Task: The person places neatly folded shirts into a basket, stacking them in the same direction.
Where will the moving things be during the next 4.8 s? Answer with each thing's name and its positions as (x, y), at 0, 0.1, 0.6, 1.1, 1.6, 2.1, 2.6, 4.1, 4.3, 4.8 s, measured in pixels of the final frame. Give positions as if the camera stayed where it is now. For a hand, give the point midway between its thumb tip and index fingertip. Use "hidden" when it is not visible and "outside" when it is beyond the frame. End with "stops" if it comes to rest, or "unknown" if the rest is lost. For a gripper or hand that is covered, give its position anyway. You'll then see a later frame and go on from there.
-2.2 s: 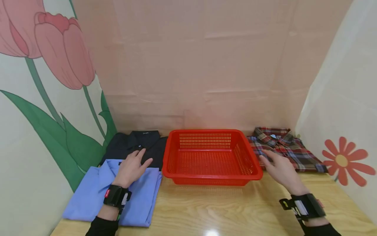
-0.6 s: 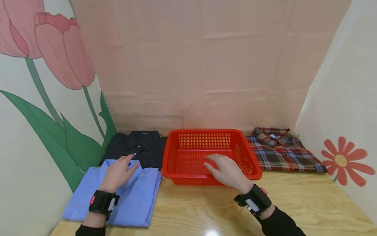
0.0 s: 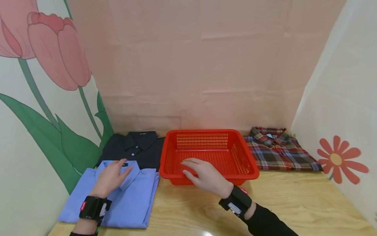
light blue folded shirt: (112, 193) (112, 193) (112, 193) (112, 193) (112, 193) (112, 193) (114, 192) (113, 187) (114, 183) (117, 172)
left hand: (139, 163) (137, 164) (132, 166) (125, 169) (110, 177) (98, 184) (96, 187) (94, 182) (94, 180) (98, 170)
right hand: (192, 169) (189, 171) (171, 188) (163, 199) (167, 203) (164, 201) (158, 201) (148, 183) (149, 180) (154, 170)

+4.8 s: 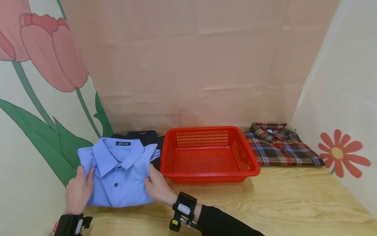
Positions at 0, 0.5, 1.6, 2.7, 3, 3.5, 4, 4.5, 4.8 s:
light blue folded shirt: (117, 173) (125, 164) (146, 154) (175, 148) (184, 144) (196, 147) (201, 151) (202, 154) (203, 155)
left hand: (98, 171) (106, 163) (129, 152) (158, 146) (168, 140) (180, 140) (188, 146) (191, 152) (190, 155)
right hand: (154, 170) (164, 156) (181, 146) (211, 138) (221, 135) (233, 136) (238, 139) (237, 146) (239, 149)

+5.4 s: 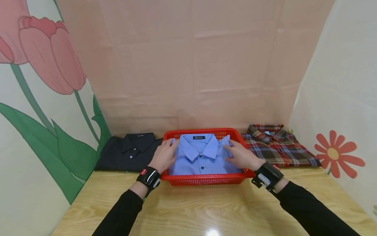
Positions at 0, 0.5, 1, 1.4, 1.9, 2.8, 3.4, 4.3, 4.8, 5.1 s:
left hand: (187, 149) (188, 164) (189, 168) (188, 168) (193, 160) (186, 157) (179, 158) (165, 156) (158, 157) (153, 161)
right hand: (235, 153) (237, 163) (241, 167) (241, 165) (226, 159) (209, 161) (199, 164) (174, 168) (160, 182) (155, 190)

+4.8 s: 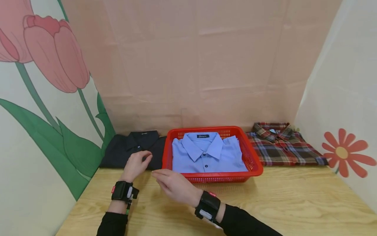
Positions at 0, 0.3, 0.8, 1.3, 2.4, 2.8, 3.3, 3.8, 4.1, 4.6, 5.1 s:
black folded shirt: (136, 151) (136, 151) (136, 151) (136, 151) (135, 162) (134, 163) (134, 163) (135, 169) stops
left hand: (162, 156) (157, 159) (150, 162) (150, 166) (142, 167) (124, 168) (121, 170) unknown
right hand: (164, 180) (159, 189) (163, 185) (161, 183) (163, 180) (166, 173) (167, 172) (164, 176) (167, 176) (164, 175) (165, 170)

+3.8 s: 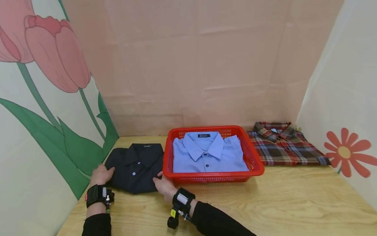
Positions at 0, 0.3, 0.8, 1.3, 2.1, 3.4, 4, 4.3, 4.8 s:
black folded shirt: (136, 168) (136, 169) (137, 170) (136, 170) (132, 163) (138, 148) (149, 147) (156, 146) (168, 144)
right hand: (165, 176) (168, 175) (165, 175) (165, 169) (158, 158) (167, 145) (180, 143) (186, 143) (200, 142)

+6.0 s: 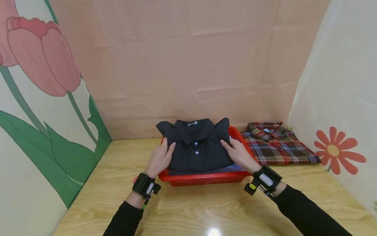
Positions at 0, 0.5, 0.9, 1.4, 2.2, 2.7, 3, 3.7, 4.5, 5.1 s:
black folded shirt: (196, 147) (204, 152) stops
left hand: (183, 143) (189, 151) (190, 155) (186, 148) (192, 157) (190, 157) (190, 156) (207, 158) (230, 159) (243, 160)
right hand: (231, 144) (239, 148) (238, 153) (242, 147) (234, 157) (235, 158) (235, 157) (241, 152) (245, 151) (257, 147)

